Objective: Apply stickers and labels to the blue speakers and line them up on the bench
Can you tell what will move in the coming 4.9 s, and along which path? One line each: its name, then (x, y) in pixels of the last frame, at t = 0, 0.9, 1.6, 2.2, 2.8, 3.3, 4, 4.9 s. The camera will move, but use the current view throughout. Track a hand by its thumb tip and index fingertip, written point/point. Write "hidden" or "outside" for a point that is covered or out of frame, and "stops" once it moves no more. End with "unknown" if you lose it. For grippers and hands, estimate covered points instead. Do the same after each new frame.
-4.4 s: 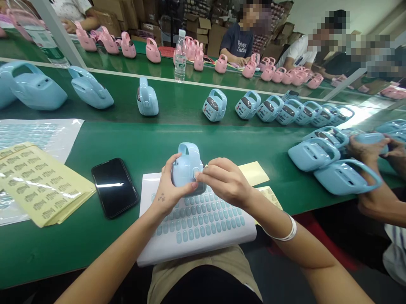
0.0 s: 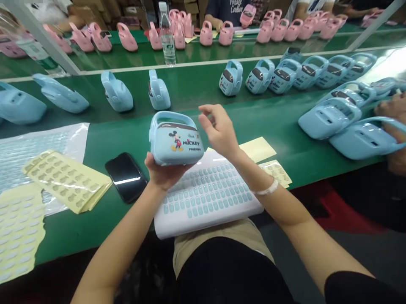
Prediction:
blue Mickey speaker: (176, 140) (179, 142) (196, 156) (198, 157) stops
left hand: (148, 150)/(178, 133) (170, 152)/(176, 133) (202, 177)/(184, 142) (204, 177)/(187, 144) stops
right hand: (197, 125)/(194, 120) (189, 210)/(194, 216) (208, 162)/(205, 169) (216, 160)/(210, 163) (214, 159)/(211, 155) (214, 161)/(210, 162) (217, 163)/(211, 165) (214, 160)/(208, 163)

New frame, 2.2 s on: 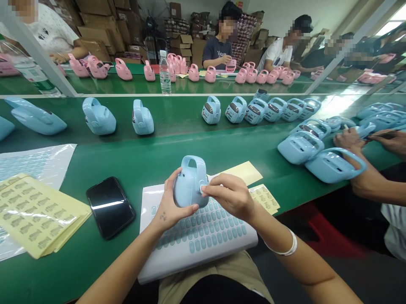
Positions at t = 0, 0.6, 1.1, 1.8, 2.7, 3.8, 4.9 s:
left hand: (197, 205)/(180, 169) (196, 206)/(181, 170) (196, 206)/(180, 169) (197, 205)/(182, 171) (197, 204)/(179, 172) (178, 192)/(188, 174) (165, 177)/(178, 179)
right hand: (208, 189)/(203, 192) (207, 188)/(203, 184) (207, 190)/(203, 192) (210, 193)/(204, 194) (207, 189)/(201, 191) (177, 217)/(168, 180) (220, 182)/(221, 181)

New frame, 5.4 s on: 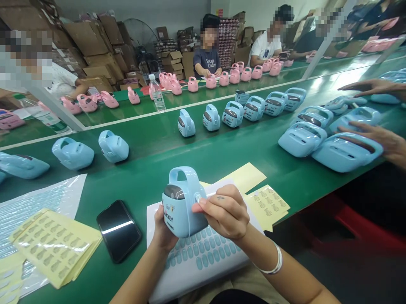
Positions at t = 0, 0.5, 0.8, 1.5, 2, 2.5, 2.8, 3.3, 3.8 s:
blue Mickey speaker: (185, 203) (182, 198) (181, 194) (182, 192) (185, 193) (186, 191) (188, 189) (186, 195) (189, 196)
right hand: (196, 202)/(198, 205) (196, 202)/(197, 204) (199, 233)/(193, 193) (259, 193)/(253, 191) (256, 191)/(258, 194) (256, 198)/(263, 198) (257, 193)/(261, 195) (197, 201)/(200, 202) (194, 192)/(195, 195)

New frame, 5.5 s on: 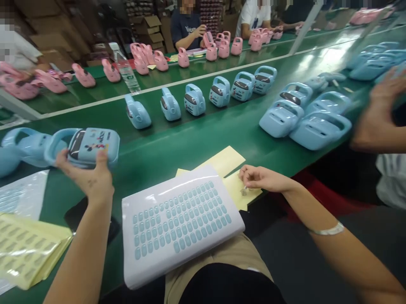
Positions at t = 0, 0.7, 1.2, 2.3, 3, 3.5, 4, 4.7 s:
blue Mickey speaker: (86, 148) (100, 121) (85, 129) stops
blue Mickey speaker: (138, 112) (138, 112) (129, 115) (158, 173) (149, 176) (155, 179) (157, 181) (140, 179)
left hand: (106, 156)/(66, 149) (127, 128)/(100, 117) (125, 109)/(125, 101) (160, 157)/(164, 158) (143, 147)/(142, 147) (156, 158)/(151, 154) (154, 168)/(141, 156) (140, 194)/(129, 174)
right hand: (243, 187)/(249, 188) (244, 175)/(248, 181) (243, 173)/(249, 182) (180, 192)/(187, 195) (232, 179)/(236, 182) (238, 188)/(234, 185) (249, 183)/(247, 184) (180, 257)/(175, 253)

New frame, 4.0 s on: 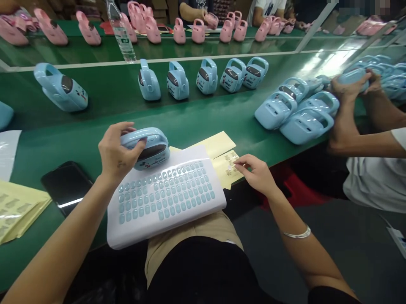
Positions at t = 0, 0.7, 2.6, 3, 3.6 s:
blue Mickey speaker: (147, 149) (129, 144) hidden (150, 154) (147, 166)
left hand: (144, 138)/(132, 123) (128, 159)/(117, 141) unknown
right hand: (236, 164)/(234, 165) (163, 221)/(159, 219) (171, 159)/(159, 163) (188, 154)/(169, 146) (180, 174)/(175, 173)

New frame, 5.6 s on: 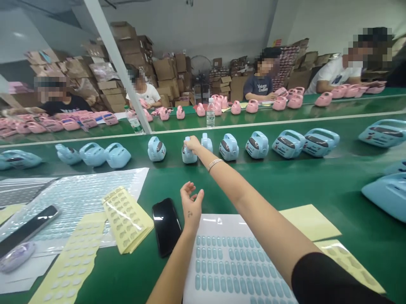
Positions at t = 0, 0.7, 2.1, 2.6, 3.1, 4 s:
blue Mickey speaker: (207, 143) (220, 183) (220, 221) (222, 216) (224, 212) (242, 233)
left hand: (200, 188)/(190, 183) (222, 205)/(217, 185) (225, 222)/(235, 212) unknown
right hand: (172, 137)/(174, 133) (218, 158)/(215, 162) (280, 235)/(284, 242) (290, 236)/(271, 229) (274, 238)/(261, 223) (266, 242)/(272, 254)

